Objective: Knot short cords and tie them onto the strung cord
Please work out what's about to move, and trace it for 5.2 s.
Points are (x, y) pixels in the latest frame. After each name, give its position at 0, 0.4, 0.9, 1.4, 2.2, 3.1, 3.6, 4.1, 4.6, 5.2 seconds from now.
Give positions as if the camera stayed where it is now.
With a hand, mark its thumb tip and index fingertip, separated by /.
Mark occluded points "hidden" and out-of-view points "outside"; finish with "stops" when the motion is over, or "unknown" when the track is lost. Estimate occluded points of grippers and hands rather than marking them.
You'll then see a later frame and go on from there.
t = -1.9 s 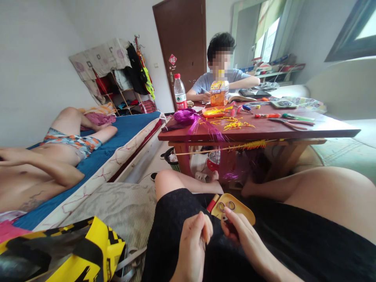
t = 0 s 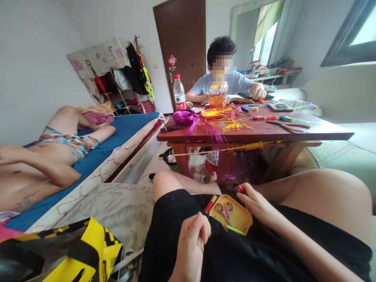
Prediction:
red lighter: (240, 189) (235, 220) (236, 223) (236, 223) hidden hidden hidden hidden hidden hidden
thin dark thread: (201, 243) (198, 243) (197, 237) (198, 242) (223, 226) (225, 229) hidden hidden hidden hidden
left hand: (201, 212)/(203, 244) (198, 211)/(200, 241) (197, 211)/(200, 240) (189, 205)/(192, 231) (223, 225)/(224, 235) (226, 226)/(230, 240) (229, 228)/(231, 238) (227, 225)/(223, 227) (229, 228)/(227, 230) (228, 242)/(232, 238)
right hand: (236, 193)/(234, 202) (230, 200)/(230, 200) (233, 130)/(233, 127) unknown

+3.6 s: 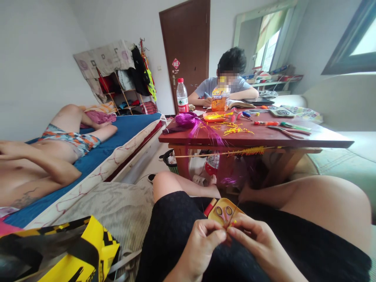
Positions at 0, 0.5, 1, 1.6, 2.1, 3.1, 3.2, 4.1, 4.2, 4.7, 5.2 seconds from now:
short yellow cord: (230, 225) (228, 228) (228, 228) (230, 227) (222, 211) (220, 203) (224, 197) (220, 203) (221, 209) (220, 204) (224, 198)
left hand: (229, 230)/(230, 240) (227, 227)/(222, 229) (229, 230)/(227, 232) (227, 243)/(231, 240) (226, 223)/(226, 221) (222, 215)/(229, 222) (224, 218)/(233, 224) (231, 211)/(226, 212) (234, 212)/(230, 216) (226, 213)/(232, 218) (228, 206)/(231, 214)
right hand: (226, 228)/(228, 239) (228, 228)/(228, 232) (243, 234)/(232, 225) (252, 264)/(236, 256) (224, 213)/(220, 219) (220, 202)/(220, 210) (217, 201)/(221, 209) (234, 221)/(228, 222) (230, 210)/(224, 214) (221, 199)/(228, 206) (224, 197)/(225, 200)

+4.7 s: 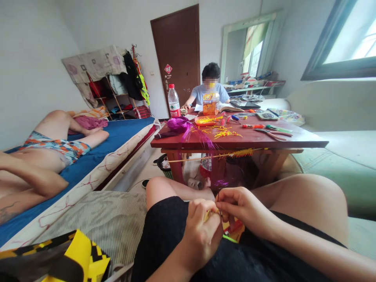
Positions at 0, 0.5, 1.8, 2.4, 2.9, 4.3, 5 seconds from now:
short yellow cord: (211, 210) (216, 203) (219, 217) (218, 206) (218, 208) (225, 225) (222, 223)
left hand: (218, 218)/(224, 223) (219, 211)/(222, 219) (222, 213)/(218, 215) (222, 219)/(226, 228) (222, 220)/(228, 230) (226, 226)/(221, 224) (224, 226)/(221, 228)
right hand: (212, 204)/(219, 211) (215, 202)/(216, 205) (229, 227)/(220, 229) (218, 204)/(219, 208) (217, 209)/(223, 221) (236, 240)/(225, 241) (229, 236)/(219, 239)

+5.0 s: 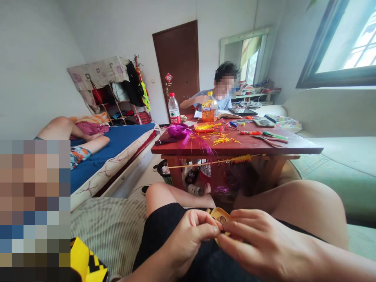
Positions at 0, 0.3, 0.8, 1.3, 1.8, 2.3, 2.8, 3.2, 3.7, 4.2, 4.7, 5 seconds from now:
short yellow cord: (221, 230) (220, 225) (219, 216) (217, 215) (221, 232) (221, 243) (220, 245) (221, 245) (221, 241) (222, 236) stops
left hand: (223, 234)/(220, 236) (227, 236)/(225, 242) (220, 232)/(225, 239) (215, 223)/(222, 227) (216, 234)/(220, 229) (218, 243)/(221, 248) (218, 245)/(220, 255) (219, 248)/(217, 247) (218, 234)/(218, 233) (221, 233)/(222, 238) (220, 237)/(219, 243) (224, 244)/(219, 244)
right hand: (227, 244)/(218, 247) (229, 236)/(225, 248) (217, 222)/(218, 222) (220, 222)/(217, 230) (219, 234)/(225, 243) (221, 242)/(226, 251) (220, 246)/(226, 253) (222, 248)/(222, 260) (223, 245)/(225, 257) (223, 240)/(220, 249) (228, 238)/(221, 240) (227, 239)/(220, 243)

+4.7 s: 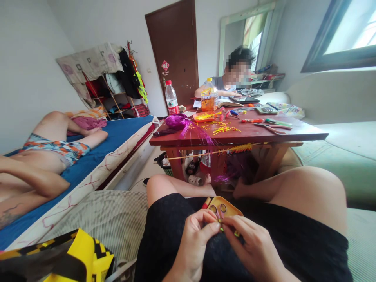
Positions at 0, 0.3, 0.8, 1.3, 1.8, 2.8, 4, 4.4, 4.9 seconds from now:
short yellow cord: (220, 222) (220, 222) (220, 225) (221, 227) (219, 225) (221, 223) (223, 227) (220, 229) (224, 231)
left hand: (220, 224)/(219, 229) (224, 230)/(219, 230) (225, 227)/(219, 223) (220, 219)/(219, 221) (218, 223)/(222, 236) (220, 237)/(225, 247) (236, 255)/(230, 250) (218, 214)/(221, 241) (214, 216)/(217, 235)
right hand: (228, 224)/(221, 226) (227, 225)/(220, 229) (226, 234)/(221, 244) (223, 231)/(225, 241) (222, 226)/(218, 234) (220, 220)/(222, 233) (224, 220)/(222, 225) (232, 232)/(219, 230) (217, 252)/(224, 273)

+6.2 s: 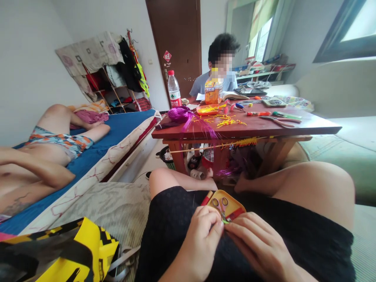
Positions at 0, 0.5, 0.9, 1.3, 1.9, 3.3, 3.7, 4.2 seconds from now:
short yellow cord: (224, 223) (224, 222) (230, 229) (226, 225) (226, 223) (226, 224) (226, 225) (226, 229)
left hand: (224, 219)/(226, 234) (224, 217)/(226, 232) (227, 242)/(233, 247) (227, 223)/(223, 235) (223, 227)/(227, 240) (226, 220)/(222, 237) (226, 219)/(223, 236) (223, 216)/(227, 235)
right hand: (233, 233)/(223, 232) (230, 225)/(224, 232) (229, 243)/(231, 249) (233, 235)/(226, 241) (225, 234)/(231, 241) (227, 234)/(225, 240) (228, 228)/(229, 234) (229, 226)/(229, 234)

